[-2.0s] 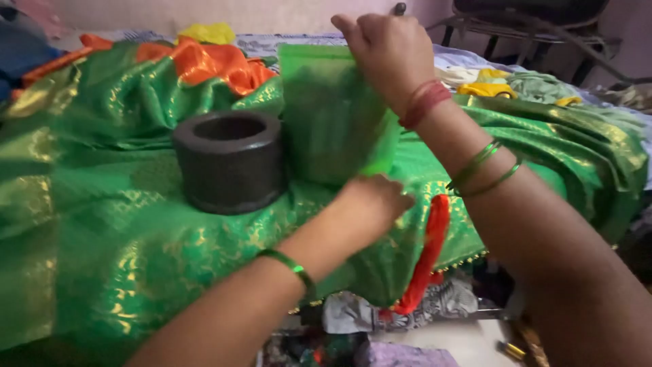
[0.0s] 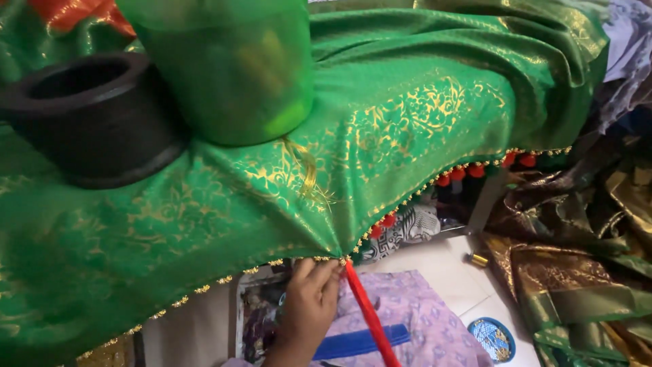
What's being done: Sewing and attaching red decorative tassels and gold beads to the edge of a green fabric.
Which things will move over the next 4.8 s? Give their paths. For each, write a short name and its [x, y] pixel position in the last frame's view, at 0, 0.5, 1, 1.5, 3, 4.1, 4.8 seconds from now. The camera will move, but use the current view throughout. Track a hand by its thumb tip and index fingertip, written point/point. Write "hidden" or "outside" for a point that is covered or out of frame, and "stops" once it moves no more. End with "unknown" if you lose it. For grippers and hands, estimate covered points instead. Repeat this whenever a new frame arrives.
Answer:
red thread tassel: [371, 314] [335, 289] [342, 306] [345, 296] [351, 288] [349, 293] [324, 299]
left hand: [335, 275]/[335, 262] [333, 275]/[343, 272] [322, 282]/[320, 267] [344, 261]/[351, 263] [335, 280]/[335, 278] [339, 274]/[337, 264] [331, 258]/[342, 267]

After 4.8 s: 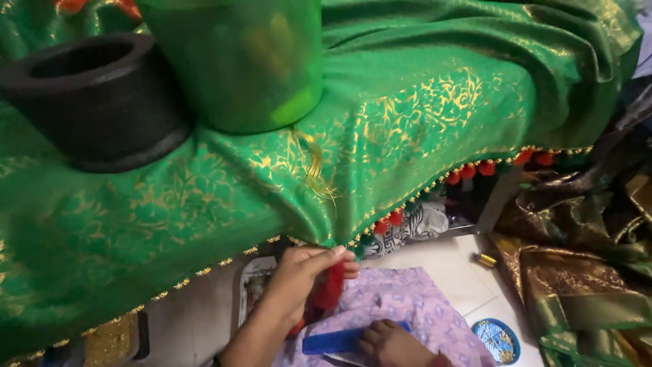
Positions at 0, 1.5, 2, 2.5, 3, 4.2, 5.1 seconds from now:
red thread tassel: [330, 290] [336, 282] [353, 286] [339, 258] [343, 286] [349, 285] [352, 286]
blue plastic comb: [351, 338] [426, 289] [458, 309] [367, 330] hidden hidden hidden
left hand: [339, 249]/[350, 258] [345, 251]/[355, 258] [350, 258]/[361, 260] [343, 259]/[355, 266] [342, 286]/[347, 275] [347, 260]/[349, 255] [347, 260]/[353, 263]
right hand: [371, 355]/[361, 343] [423, 291]/[421, 286] [442, 288]/[423, 286] [403, 324]/[401, 321] [345, 252]/[338, 268] [351, 273]/[350, 270] [376, 313]/[371, 303]

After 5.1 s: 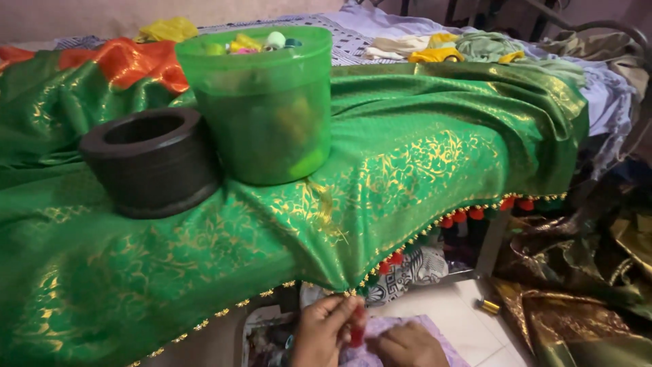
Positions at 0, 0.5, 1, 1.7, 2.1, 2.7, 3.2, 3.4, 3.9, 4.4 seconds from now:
red thread tassel: [358, 326] [352, 311] [356, 339] [337, 340] [332, 357] [313, 323] [328, 352] [308, 330] [345, 347] [314, 325]
left hand: [352, 301]/[358, 304] [341, 296]/[350, 297] [340, 299]/[351, 299] [339, 302]/[346, 305] [337, 316]/[339, 315] [320, 318]/[319, 309] [324, 316]/[327, 311] [322, 322]/[320, 316] [337, 310]/[341, 303] [332, 314]/[326, 316]
right hand: [382, 354]/[376, 343] [442, 314]/[434, 303] [373, 356]/[355, 317] [369, 322]/[362, 314] [329, 316]/[317, 309] [321, 313]/[306, 306] [361, 334]/[347, 328] [318, 328]/[308, 320] [347, 312]/[341, 300] [327, 316]/[324, 307]

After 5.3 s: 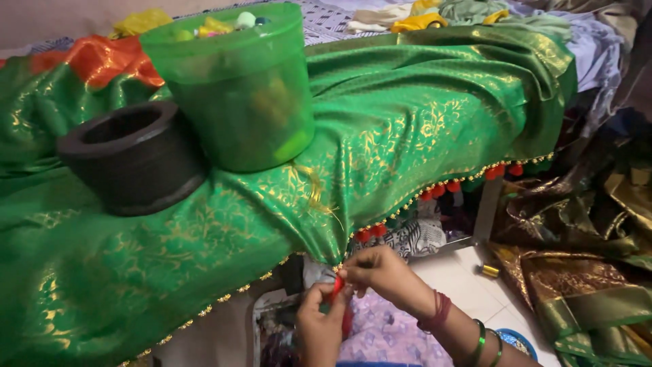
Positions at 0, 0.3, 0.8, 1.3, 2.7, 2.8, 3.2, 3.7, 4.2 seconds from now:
red thread tassel: [340, 296] [348, 305] [344, 302] [340, 280] [357, 314] [350, 312] [350, 310] [351, 307] [334, 300]
left hand: [343, 289]/[336, 291] [322, 279]/[330, 285] [339, 286]/[335, 287] [343, 290]/[342, 281] [336, 288]/[333, 288] [331, 288]/[328, 287] [327, 288]/[322, 279] [339, 294]/[337, 295] [352, 298]/[347, 286]
right hand: [345, 272]/[341, 276] [343, 273]/[343, 280] [342, 273]/[343, 274] [366, 285]/[357, 280] [343, 284]/[327, 259] [339, 286]/[324, 265] [341, 285]/[330, 273] [345, 278]/[343, 272] [347, 283]/[347, 282]

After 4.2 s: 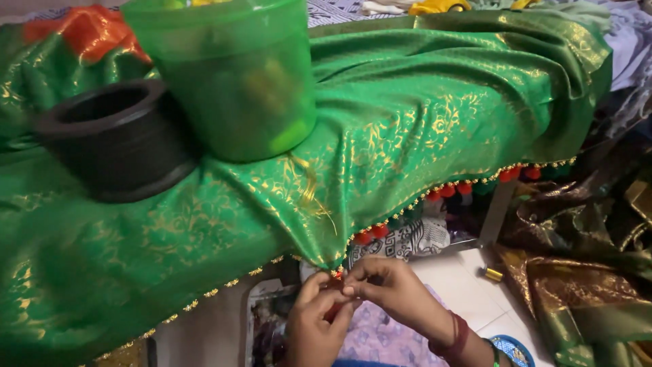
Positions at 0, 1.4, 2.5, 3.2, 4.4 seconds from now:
red thread tassel: [335, 304] [340, 296] [348, 321] [343, 313] [340, 305]
left hand: [354, 303]/[350, 290] [325, 273]/[322, 277] [336, 293]/[332, 293] [332, 295]/[328, 292] [334, 299]/[333, 293]
right hand: [350, 288]/[350, 287] [367, 279]/[349, 272] [351, 301]/[340, 282] [378, 297]/[377, 288] [354, 297]/[353, 288]

